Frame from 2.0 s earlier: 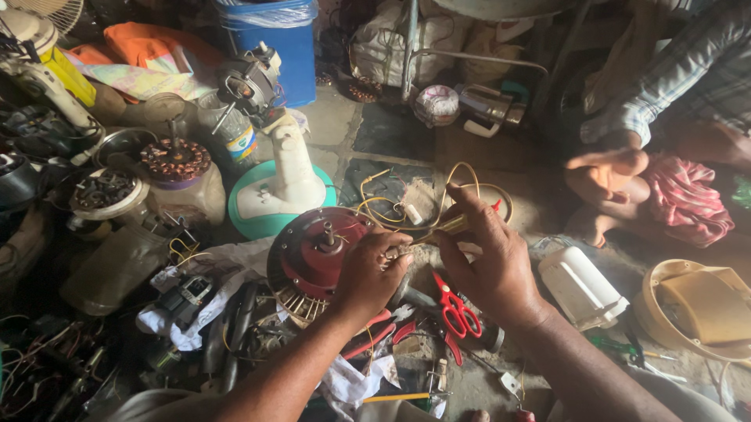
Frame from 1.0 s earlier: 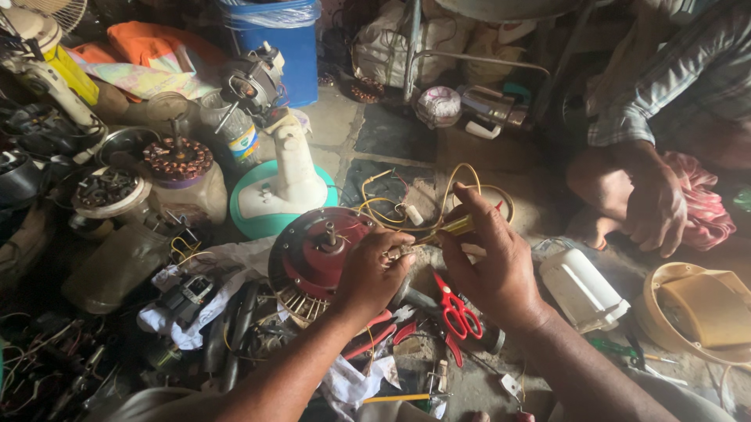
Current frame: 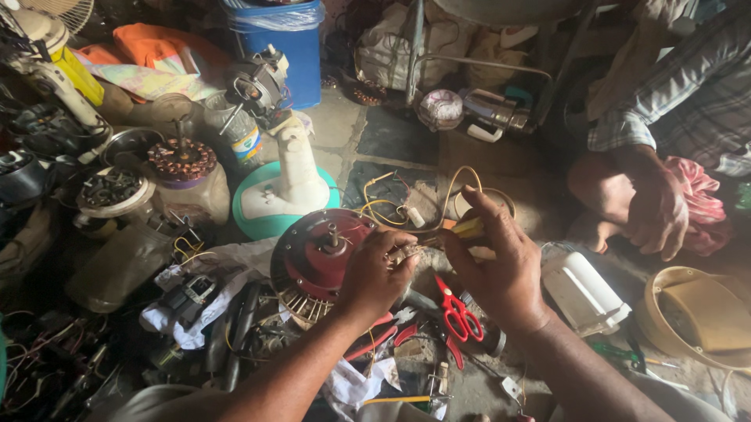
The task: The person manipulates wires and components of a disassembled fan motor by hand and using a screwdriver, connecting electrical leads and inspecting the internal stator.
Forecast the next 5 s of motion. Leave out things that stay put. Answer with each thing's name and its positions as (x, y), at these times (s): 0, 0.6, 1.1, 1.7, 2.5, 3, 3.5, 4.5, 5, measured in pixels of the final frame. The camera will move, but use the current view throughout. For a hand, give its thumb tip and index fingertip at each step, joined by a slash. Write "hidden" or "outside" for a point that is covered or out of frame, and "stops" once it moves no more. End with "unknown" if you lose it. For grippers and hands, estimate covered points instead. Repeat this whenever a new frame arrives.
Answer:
yellow-handled screwdriver: (459, 231) (459, 233) (453, 228) (452, 227) (457, 220) (463, 224) (478, 261) (467, 297) (467, 266)
right hand: (448, 238)/(469, 192) (446, 240)/(464, 193) (459, 241)/(467, 190) (458, 239)/(465, 188) (464, 230)/(477, 182) (468, 234)/(481, 186) (482, 230)/(474, 206) (440, 255)/(442, 253) (434, 250)/(436, 251)

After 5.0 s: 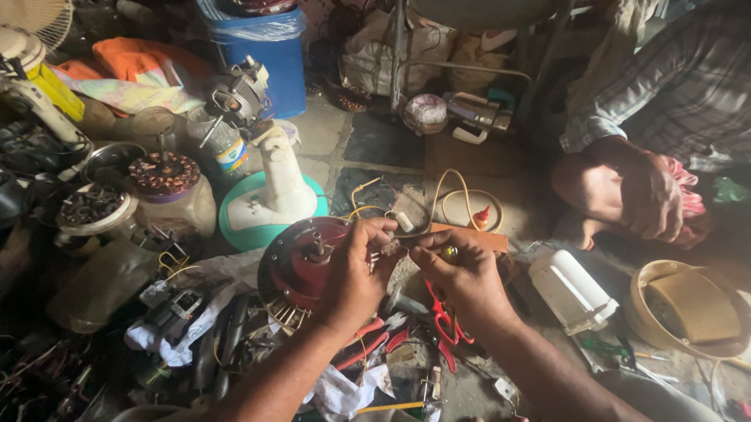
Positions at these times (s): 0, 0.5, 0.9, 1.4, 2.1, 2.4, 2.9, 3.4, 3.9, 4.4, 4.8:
yellow-handled screwdriver: (451, 267) (446, 263) (446, 259) (467, 270) (437, 243) (432, 246) (428, 249) (427, 251) (431, 252) (438, 247) (443, 240)
left hand: (400, 248)/(385, 232) (402, 256)/(394, 247) (407, 268)/(401, 247) (393, 248)/(397, 224) (391, 251)/(383, 228) (393, 250)/(388, 226) (389, 252)/(386, 230) (390, 254)/(387, 229) (394, 257)/(394, 233) (393, 252)/(392, 231) (394, 250)/(391, 232)
right hand: (418, 253)/(420, 253) (412, 262)/(410, 253) (417, 262)/(418, 259) (471, 220)/(455, 220) (441, 254)/(450, 231) (447, 258)/(449, 235) (445, 262)/(449, 253) (440, 264)/(446, 252) (444, 261)/(445, 244) (457, 256)/(455, 238) (462, 250)/(465, 235)

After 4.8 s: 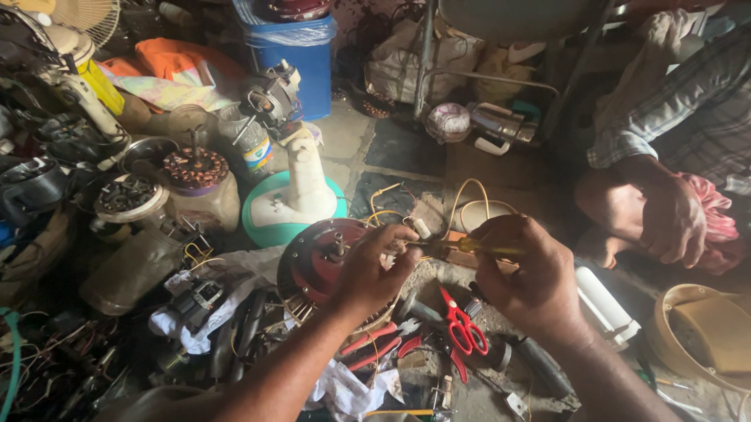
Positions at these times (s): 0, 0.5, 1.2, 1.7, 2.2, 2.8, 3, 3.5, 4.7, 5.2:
yellow-handled screwdriver: (466, 245) (463, 247) (462, 309) (463, 316) (461, 310) (460, 307) (463, 307) (470, 315) (475, 270) (464, 242)
small white wire terminal block: (398, 247) (398, 251) hidden hidden (422, 252) (418, 243) (419, 244) (421, 249) (395, 246) (399, 242)
left hand: (416, 253)/(413, 235) (419, 251)/(412, 244) (409, 255)/(414, 249) (423, 270)/(427, 265) (421, 266)/(432, 235) (423, 257)/(429, 231) (423, 256)/(429, 231) (420, 259)/(432, 236) (417, 252)/(416, 229) (407, 253)/(406, 230)
right hand: (484, 256)/(488, 241) (485, 260)/(483, 240) (430, 259)/(426, 257) (441, 264)/(439, 265) (449, 248)/(444, 251) (437, 262)/(440, 259) (434, 263)/(435, 262) (432, 265)/(433, 264) (496, 235)/(477, 226) (475, 253)/(494, 222)

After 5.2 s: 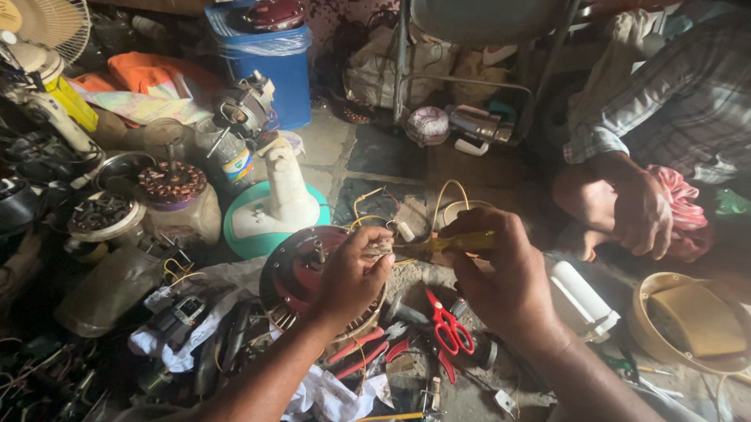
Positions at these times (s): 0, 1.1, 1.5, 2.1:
yellow-handled screwdriver: (444, 244) (437, 251) stops
right hand: (455, 254)/(472, 223) (448, 263)/(448, 242) (439, 267)/(445, 237) (444, 263)/(444, 232)

